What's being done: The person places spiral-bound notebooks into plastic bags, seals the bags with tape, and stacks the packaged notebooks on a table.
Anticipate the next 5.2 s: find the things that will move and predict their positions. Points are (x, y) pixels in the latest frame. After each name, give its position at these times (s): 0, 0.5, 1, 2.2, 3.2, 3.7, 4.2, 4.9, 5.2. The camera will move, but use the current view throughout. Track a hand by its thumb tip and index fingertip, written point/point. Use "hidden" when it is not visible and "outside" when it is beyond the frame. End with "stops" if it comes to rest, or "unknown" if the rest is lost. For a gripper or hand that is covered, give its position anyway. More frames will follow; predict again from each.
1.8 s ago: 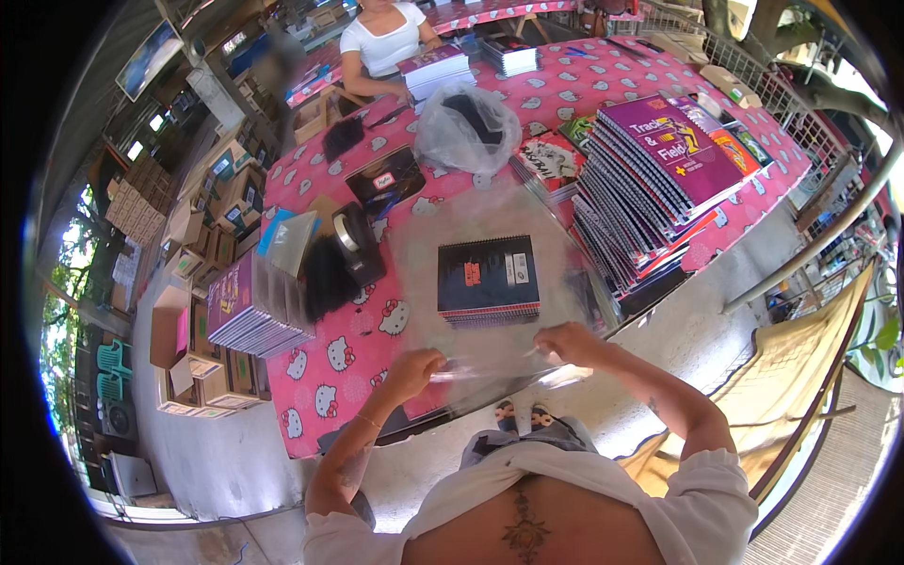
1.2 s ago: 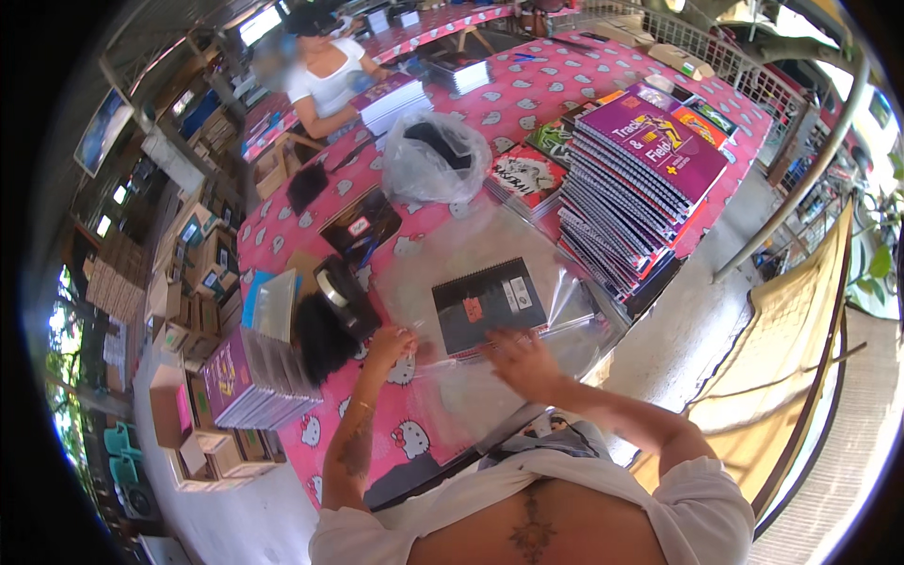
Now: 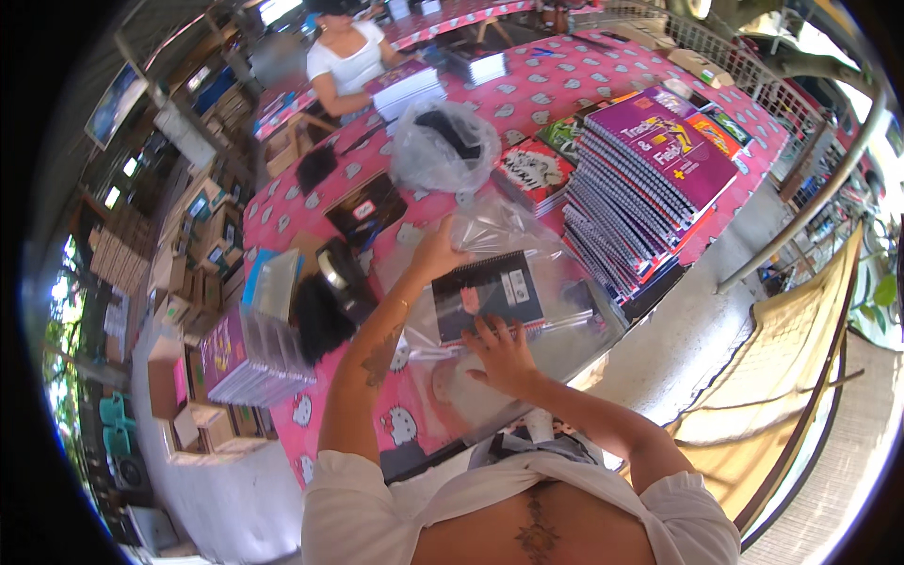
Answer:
clear plastic wrapping sheet: (490, 285) (487, 303) (489, 302) (480, 303) (488, 303) (486, 303) (477, 293) (468, 301) (464, 302)
left hand: (465, 250)/(456, 233) (485, 318)/(486, 307) (485, 320)/(484, 297) (346, 324)/(349, 321) (491, 313)/(482, 327) (519, 342)/(510, 329) (395, 300)/(389, 290) (351, 313)/(350, 311) (401, 290)/(403, 273)
right hand: (473, 375)/(464, 333) (473, 364)/(467, 329) (537, 267)/(531, 244) (507, 350)/(501, 318) (512, 346)/(509, 324) (482, 277)/(485, 268) (517, 211)/(502, 214) (428, 321)/(415, 281) (420, 327)/(407, 289)

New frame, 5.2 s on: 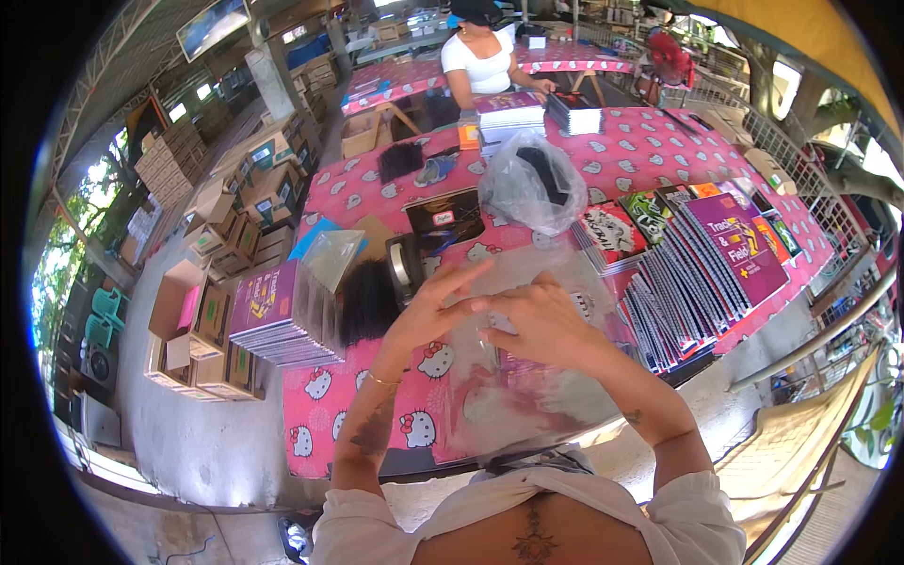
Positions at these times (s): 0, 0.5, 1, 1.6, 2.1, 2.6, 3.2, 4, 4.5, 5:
stack of spiral notebooks with purple front and black back: (540, 339) (538, 335) (540, 335) (526, 332) (542, 340) (531, 331) (538, 328) (520, 332) (533, 347) (543, 333)
clear plastic wrapping sheet: (540, 333) (539, 320) (541, 327) (530, 320) (543, 331) (531, 321) (537, 320) (519, 326) (533, 342) (550, 310)
left hand: (480, 305)/(487, 290) (518, 297)/(524, 290) (538, 308)/(546, 292) (502, 311)/(507, 289) (514, 341)/(518, 312) (512, 313)/(501, 287) (412, 290)/(411, 292) (504, 299)/(499, 298) (546, 325)/(524, 276) (487, 367)/(457, 339)
right hand: (493, 344)/(489, 306) (574, 363)/(572, 303) (554, 365)/(531, 333) (542, 259)/(522, 245) (557, 331)/(547, 311) (546, 308)/(545, 290) (551, 295)/(550, 287) (531, 299)/(530, 285) (552, 331)/(554, 306) (576, 339)/(571, 309)

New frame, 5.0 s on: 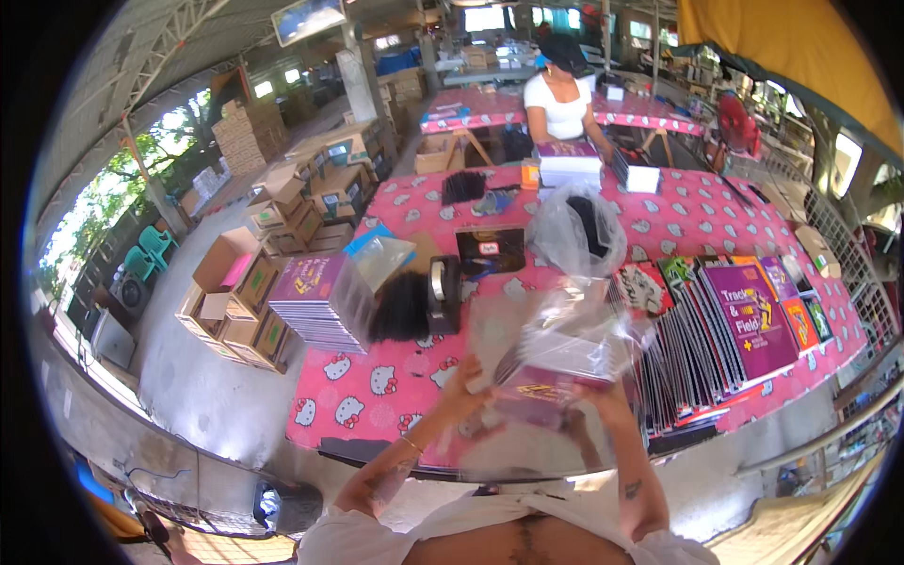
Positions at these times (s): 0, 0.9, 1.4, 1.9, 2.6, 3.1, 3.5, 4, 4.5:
stack of spiral notebooks with purple front and black back: (554, 370) (520, 364) (500, 366) (509, 372) (534, 378) (559, 381) (546, 384) (553, 386) (548, 380)
clear plastic wrapping sheet: (565, 350) (524, 358) (505, 363) (514, 366) (545, 366) (563, 366) (548, 366) (555, 377) (551, 369)
left hand: (495, 388)/(477, 357) (449, 311)/(450, 313) (469, 312)/(472, 304) (516, 313)/(527, 306) (566, 350)/(570, 349) (551, 372)/(570, 336) (520, 343)/(532, 333) (532, 378)/(540, 356) (542, 349)/(538, 321)
right hand: (580, 382)/(586, 355) (532, 347)/(541, 321) (517, 340)/(535, 313) (522, 352)/(537, 328) (560, 412)/(556, 375) (574, 329)/(583, 309) (549, 334)/(550, 299) (561, 384)/(562, 353) (570, 346)/(579, 326)

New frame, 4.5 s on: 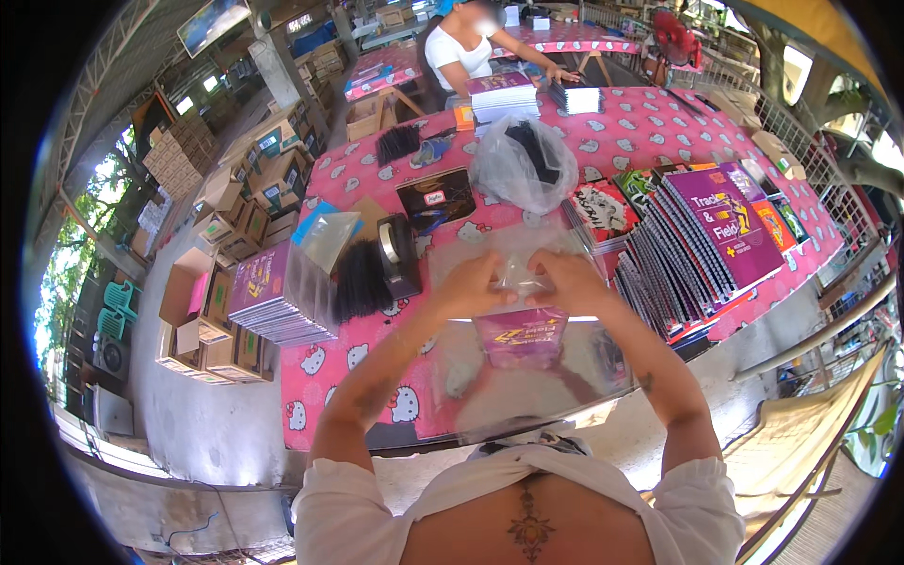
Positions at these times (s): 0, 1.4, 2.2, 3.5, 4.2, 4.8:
stack of spiral notebooks with purple front and black back: (521, 325) (520, 320) (373, 292) (252, 268) stops
clear plastic wrapping sheet: (521, 312) (522, 314) (372, 284) (255, 268) stops
stack of spiral notebooks with purple front and black back: (722, 226) (722, 226) (722, 226) (727, 225) (723, 227) (541, 284)
left hand: (508, 290)/(497, 262) (509, 275)/(502, 267) (337, 303)/(319, 287) (684, 274)/(703, 219) (687, 275)/(699, 222) (511, 337)/(465, 286)
right hand: (537, 281)/(542, 258) (536, 285)/(537, 266) (564, 313)/(576, 241) (731, 195)/(721, 202) (733, 196)/(730, 184) (670, 179)/(566, 176)

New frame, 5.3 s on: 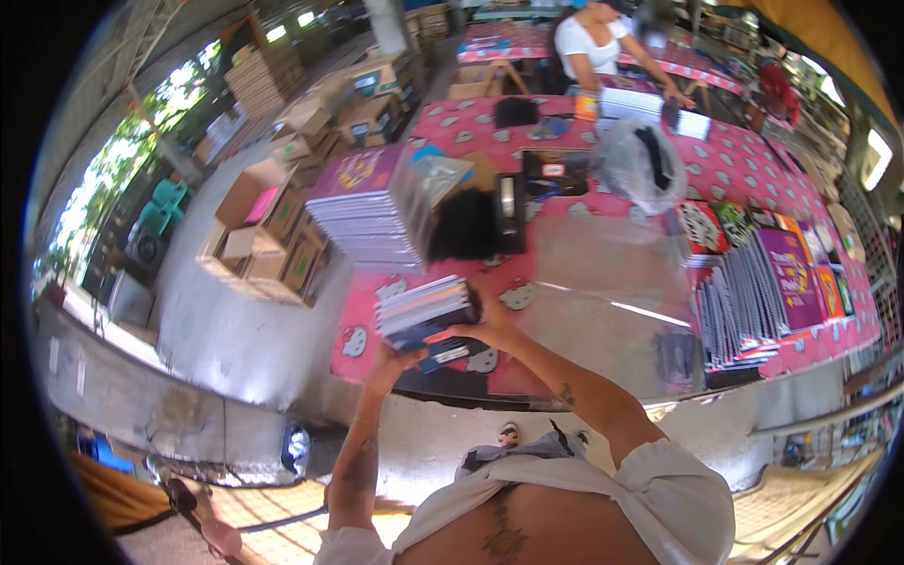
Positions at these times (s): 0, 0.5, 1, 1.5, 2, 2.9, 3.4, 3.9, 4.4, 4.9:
stack of spiral notebooks with purple front and black back: (428, 318) (425, 313) (422, 315) (421, 310) (433, 309) (623, 297) stops
left hand: (425, 356)/(411, 326) (417, 341)/(395, 305) (416, 345)/(397, 303) (467, 338)/(433, 283) (454, 330)/(425, 280) (604, 276)/(573, 283) (545, 354)/(542, 348) (524, 339)/(524, 332) (547, 261)/(546, 260) (558, 276)/(557, 281)
right hand: (446, 336)/(457, 280) (442, 333)/(459, 280) (440, 334)/(459, 278) (445, 334)/(457, 282) (449, 331)/(458, 281) (646, 316)/(640, 314) (622, 385)/(626, 372) (631, 376)/(632, 371) (676, 316)/(672, 314) (662, 315)/(659, 317)

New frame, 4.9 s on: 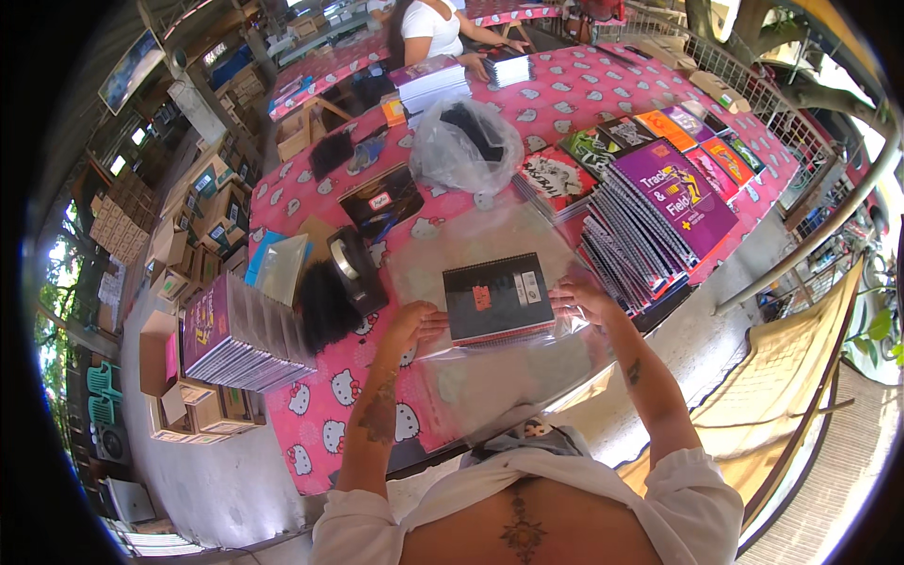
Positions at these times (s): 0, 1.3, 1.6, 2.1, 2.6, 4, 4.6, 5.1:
left hand: (430, 306)/(434, 309) (470, 232)/(465, 226) (475, 242)/(476, 236) (488, 308)/(489, 298) (490, 307)/(490, 293) (358, 317)/(361, 321) (497, 308)/(478, 317) (475, 338)/(467, 320)
right hand: (555, 285)/(553, 287) (489, 362)/(480, 328) (491, 358)/(478, 325) (492, 349)/(482, 321) (569, 262)/(565, 256) (519, 345)/(513, 308) (509, 335)/(509, 307) (496, 230)/(499, 248)

